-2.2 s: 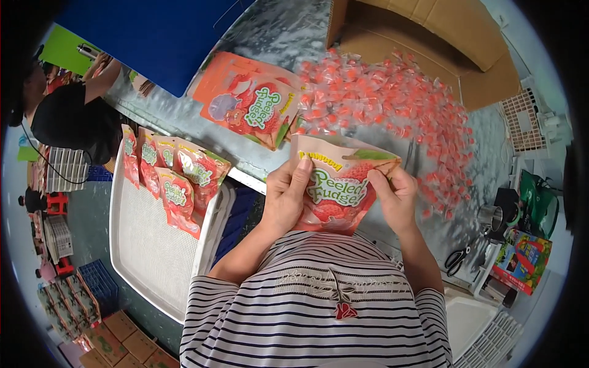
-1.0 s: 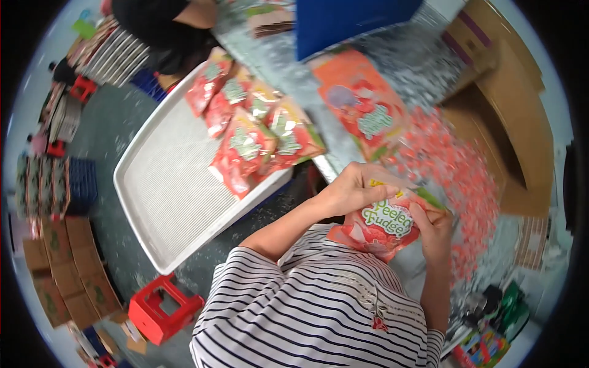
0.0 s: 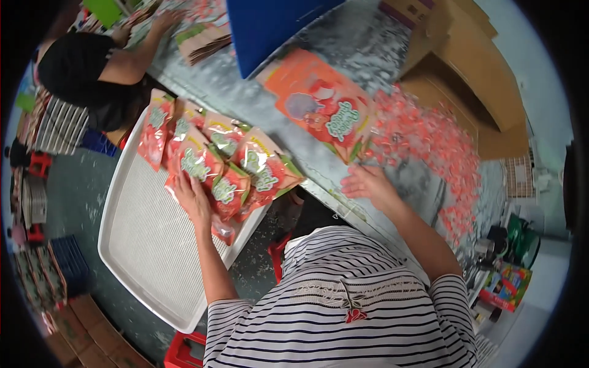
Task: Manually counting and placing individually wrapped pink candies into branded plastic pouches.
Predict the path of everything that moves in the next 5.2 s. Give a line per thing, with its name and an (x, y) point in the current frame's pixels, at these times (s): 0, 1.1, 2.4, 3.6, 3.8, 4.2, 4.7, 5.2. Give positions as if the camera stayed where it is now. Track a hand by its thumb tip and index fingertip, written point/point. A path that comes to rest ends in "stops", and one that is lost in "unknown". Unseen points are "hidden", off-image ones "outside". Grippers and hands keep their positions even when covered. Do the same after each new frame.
pink Peeled Fudge pouch: (195, 166) (235, 169) stops
pink Peeled Fudge pouch: (327, 110) (375, 184) (382, 209) (352, 202) (351, 203) (353, 205) (370, 209) (398, 206)
handful of wrapped pink candies: hidden hidden (443, 221) (400, 211) (400, 211) (402, 210) (401, 213) (448, 204)
left hand: (193, 178)/(181, 171) (393, 231)/(418, 215) (404, 225)/(409, 219) (379, 208)/(383, 202) (377, 209)/(381, 202) (378, 211)/(381, 204) (392, 221)/(399, 213) (424, 235)/(431, 228)
right hand: (351, 165)/(346, 175) (400, 227)/(401, 227) (434, 215)/(447, 208) (427, 227)/(438, 212) (425, 235)/(432, 220) (404, 209)/(426, 191) (400, 213)/(405, 203) (457, 197)/(451, 188)

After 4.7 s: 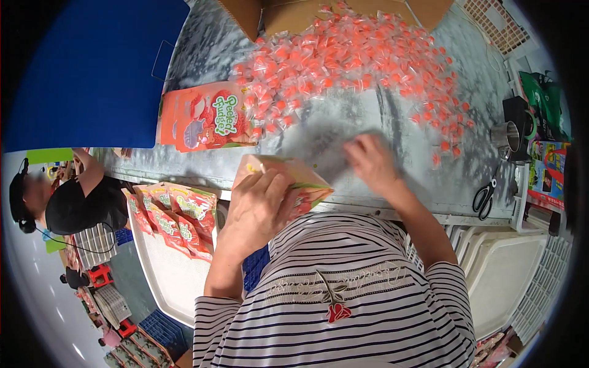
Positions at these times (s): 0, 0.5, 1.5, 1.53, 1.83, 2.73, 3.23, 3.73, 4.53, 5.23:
pink Peeled Fudge pouch: (281, 187) (304, 168) (316, 170) (309, 168) (295, 170) (289, 171) (285, 172) (301, 175) (302, 163) (290, 166)
handful of wrapped pink candies: (357, 155) (355, 130) hidden hidden hidden hidden hidden hidden hidden hidden
handful of wrapped pink candies: hidden hidden (460, 146) (460, 146) (440, 143) (379, 162) (376, 161) (374, 157) (335, 157) hidden
left hand: (291, 193)/(287, 183) (338, 190)/(341, 177) (308, 185)/(319, 174) (302, 181)/(309, 172) (289, 176)/(287, 173) unknown
right hand: (351, 157)/(347, 144) (347, 116)/(336, 109) (389, 150)/(390, 126) (404, 143)/(408, 122) (412, 152)/(430, 133) (401, 119)/(393, 108) (368, 193)/(378, 144) (368, 159)/(368, 152) (341, 160)/(334, 149) (451, 117)/(464, 104)

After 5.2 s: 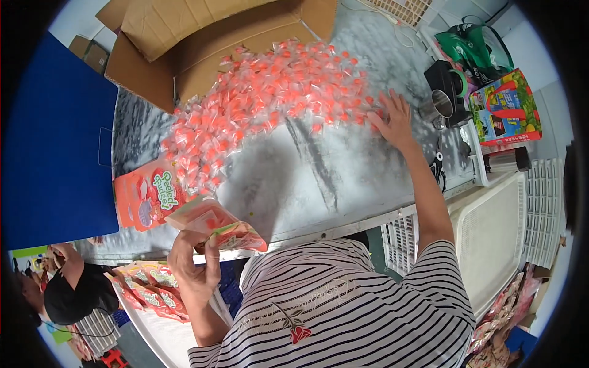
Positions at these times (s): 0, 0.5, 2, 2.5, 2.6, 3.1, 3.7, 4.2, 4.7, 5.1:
pink Peeled Fudge pouch: (217, 226) (221, 221) (208, 232) (198, 239) (198, 239) (221, 222) (216, 219) (228, 231) (274, 232) (264, 235)
handful of wrapped pink candies: (383, 112) (357, 152) (265, 197) (245, 199) (244, 195) (294, 156) (219, 204) hidden hidden hidden
left hand: (212, 237)/(205, 241) (218, 233)/(212, 237) (214, 242)/(207, 243) (202, 250)/(195, 252) (203, 250)/(196, 251) (230, 230)/(222, 226) (248, 225)/(240, 220) (235, 240)/(207, 220) (263, 241)/(263, 211) (248, 235)/(256, 213)
right hand: (374, 114)/(383, 96) (348, 159)/(353, 146) (266, 216)/(262, 185) (251, 212)/(238, 182) (245, 214)/(230, 184) (284, 159)/(283, 155) (234, 195)/(225, 189) (279, 233)/(272, 226) (295, 264)/(278, 234) (275, 246)/(276, 228)

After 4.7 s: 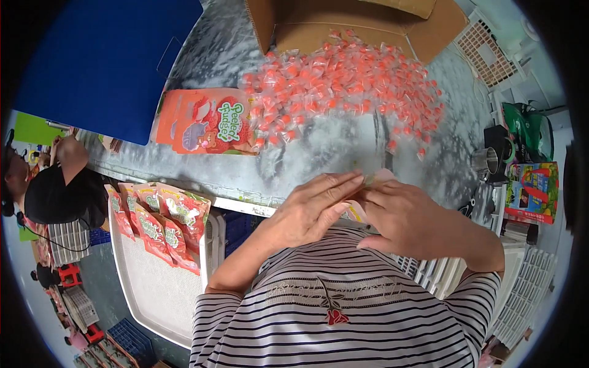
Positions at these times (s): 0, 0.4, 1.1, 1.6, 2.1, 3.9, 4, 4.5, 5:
pink Peeled Fudge pouch: (357, 202) (345, 202) (329, 193) (330, 193) (272, 215) (180, 259) stops
pink Peeled Fudge pouch: (217, 122) (217, 122) (217, 122) (217, 122) (217, 122) (281, 172) (281, 173) (279, 195) (285, 213)
left hand: (349, 206)/(358, 179) (337, 194)/(347, 178) (305, 169)/(313, 174) (322, 175)/(325, 169) (247, 204)/(243, 191) (265, 213)/(265, 192) (267, 214)/(267, 195) (305, 228)/(318, 198) (295, 234)/(306, 220)
right hand: (363, 239)/(361, 205) (353, 215)/(355, 200) (355, 170)/(351, 165) (347, 174)/(342, 170) (292, 191)/(288, 188) (329, 172)/(325, 168) (334, 168)/(329, 168) (321, 199)/(325, 201) (310, 214)/(315, 215)

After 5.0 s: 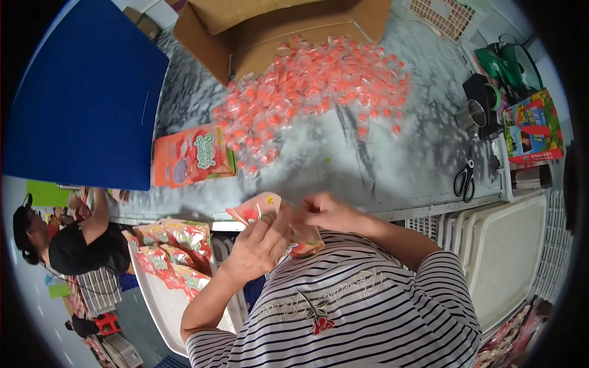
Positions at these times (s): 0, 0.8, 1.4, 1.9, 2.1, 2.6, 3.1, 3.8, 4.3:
pink Peeled Fudge pouch: (274, 224) (271, 213) (253, 227) (250, 239) (253, 239) (257, 235) (256, 236) (269, 206) (267, 196)
handful of wrapped pink candies: hidden (376, 114) (317, 172) (317, 172) (311, 171) (323, 174) (321, 173) (342, 153) (285, 160)
left hand: (278, 240)/(283, 225) (282, 221)/(284, 212) (256, 223)/(256, 217) (248, 234)/(247, 230) (251, 234)/(250, 230) (258, 230)/(254, 228) (253, 230)/(252, 227) (276, 201)/(274, 193) (300, 200)/(299, 190)
right hand: (293, 219)/(301, 219) (359, 110)/(361, 90) (386, 125)/(378, 120) (327, 148)/(317, 136) (296, 164)/(288, 151) (312, 205)/(307, 184) (328, 155)/(325, 127) (327, 158)/(328, 153) (278, 153)/(282, 153)

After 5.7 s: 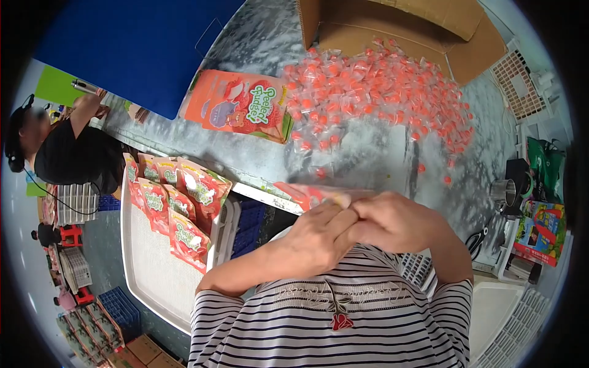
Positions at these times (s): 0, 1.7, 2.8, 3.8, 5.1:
pink Peeled Fudge pouch: (322, 198) (275, 192) (282, 193) (325, 183) (287, 175)
handful of wrapped pink candies: (318, 147) (350, 179) (335, 180) (363, 148) hidden
left hand: (354, 236)/(354, 233) (274, 195)/(268, 198) (282, 198)/(276, 200) (363, 203)/(362, 196) (270, 176)/(264, 179)
right hand: (348, 226)/(343, 214) (358, 159)/(356, 148) (325, 192)/(322, 171) (358, 145)/(363, 134) (428, 151)/(424, 140)

